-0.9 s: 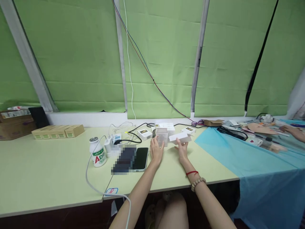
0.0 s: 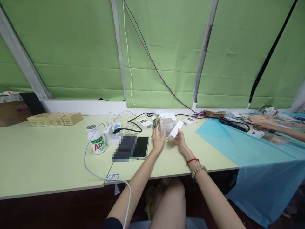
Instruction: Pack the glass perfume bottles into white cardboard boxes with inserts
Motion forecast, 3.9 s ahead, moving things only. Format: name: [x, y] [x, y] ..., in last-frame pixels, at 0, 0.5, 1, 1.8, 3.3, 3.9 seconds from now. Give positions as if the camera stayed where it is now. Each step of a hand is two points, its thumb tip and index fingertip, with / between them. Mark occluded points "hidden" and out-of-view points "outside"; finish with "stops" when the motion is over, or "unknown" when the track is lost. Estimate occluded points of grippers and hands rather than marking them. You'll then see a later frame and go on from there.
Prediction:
white cardboard insert: [176, 130] [174, 132] [173, 121] [172, 118] [170, 121] [168, 121]
white printed perfume carton: [166, 127] [161, 130] [166, 133] stops
right hand: [178, 129]/[172, 129] [176, 132]/[179, 125] [173, 121]/[179, 113] [174, 119]/[180, 111] [166, 126]/[174, 112] [164, 126]/[172, 113]

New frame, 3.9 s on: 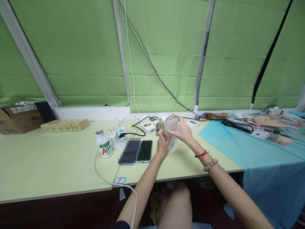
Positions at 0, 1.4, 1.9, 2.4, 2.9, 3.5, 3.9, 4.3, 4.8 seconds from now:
white printed perfume carton: [171, 139] [172, 140] [173, 141] [170, 152] [173, 152] [166, 151] [174, 156] [175, 160] [175, 161]
left hand: [170, 134]/[164, 132] [167, 133]/[166, 130] [170, 136]/[169, 134] [162, 145]/[162, 144] [164, 144]/[165, 144] [163, 139]/[175, 147] [165, 145]/[168, 149] [164, 148]/[166, 151] [163, 150]/[164, 153]
right hand: [168, 129]/[175, 117] [174, 137]/[175, 130] [176, 136]/[176, 134] [183, 143]/[181, 141] [176, 145]/[176, 147] [178, 146]/[177, 147] [177, 147]/[176, 146] [167, 128]/[164, 125] [157, 124]/[160, 122]

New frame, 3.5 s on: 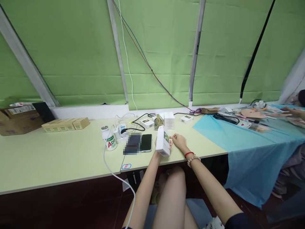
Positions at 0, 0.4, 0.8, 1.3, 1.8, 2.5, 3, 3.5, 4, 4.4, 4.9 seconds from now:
white printed perfume carton: [163, 142] [170, 146] [171, 149] [171, 149] [172, 149] [170, 150] [171, 150] stops
round glass perfume bottle with silver cap: [159, 123] [159, 123] [159, 123] [156, 125] [156, 126] [150, 127] [150, 127] [150, 127] [150, 127] [150, 127] [155, 131]
left hand: [160, 132]/[170, 138] [163, 137]/[165, 141] [161, 140]/[163, 142] [161, 141]/[162, 144] [161, 141]/[162, 143] [160, 140]/[161, 143] [159, 140]/[161, 145] [160, 140]/[162, 145] [160, 141]/[161, 145] [160, 141]/[161, 145] [164, 140]/[164, 143]
right hand: [174, 138]/[173, 139] [172, 139]/[172, 139] [163, 122]/[161, 120] [154, 120]/[157, 118] [154, 120]/[154, 119] [152, 126]/[149, 119] [156, 126]/[154, 116] [159, 126]/[155, 116] [160, 126]/[152, 115] [153, 128]/[147, 123] [156, 132]/[154, 128]

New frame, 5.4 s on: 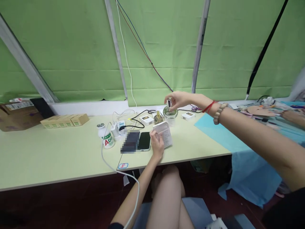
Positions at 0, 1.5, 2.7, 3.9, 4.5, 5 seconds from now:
left hand: [161, 134]/[157, 133] [163, 135]/[164, 129] [159, 133]/[158, 127] [161, 133]/[164, 131] stops
right hand: [170, 112]/[165, 105] [167, 140]/[163, 130] [164, 130]/[165, 128] [173, 126]/[172, 121] [171, 130]/[168, 128] [173, 132]/[170, 129]

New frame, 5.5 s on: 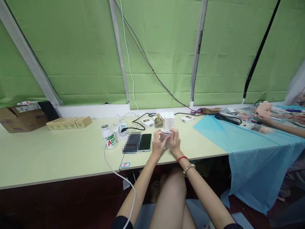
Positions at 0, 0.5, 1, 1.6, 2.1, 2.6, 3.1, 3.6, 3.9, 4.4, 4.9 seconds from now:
white printed perfume carton: [165, 139] [166, 138] [166, 138] [166, 138] [168, 136] [166, 135] [166, 135] [167, 137] [167, 137] [167, 133] [168, 131]
left hand: [167, 136]/[163, 134] [167, 137]/[165, 133] [164, 137]/[164, 134] [162, 135]/[162, 132] [162, 136]/[162, 131] [163, 141]/[158, 129] [164, 141]/[158, 130] [164, 141]/[159, 131] [165, 141]/[159, 131] [164, 141]/[161, 133] [164, 140]/[164, 139]
right hand: [172, 133]/[170, 131] [173, 133]/[170, 131] [173, 133]/[169, 132] [169, 134]/[169, 134] [164, 134]/[169, 130] [162, 137]/[166, 132] [164, 139]/[167, 134] unknown

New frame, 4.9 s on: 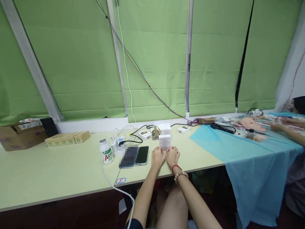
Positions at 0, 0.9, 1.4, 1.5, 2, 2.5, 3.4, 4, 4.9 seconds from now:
white printed perfume carton: [165, 143] [166, 136] stops
left hand: [162, 152]/[162, 151] [163, 149]/[164, 145] [163, 149]/[163, 145] [162, 149]/[162, 145] [163, 149]/[164, 145] [158, 148]/[161, 146] [159, 149]/[162, 147] [166, 154]/[169, 152] [171, 152]/[172, 150]
right hand: [169, 151]/[167, 151] [166, 148]/[169, 144] [166, 149]/[168, 144] [166, 149]/[168, 143] [165, 149]/[164, 145] [166, 149]/[165, 147] [163, 150]/[164, 147] [172, 141]/[170, 141] [180, 133]/[182, 128]

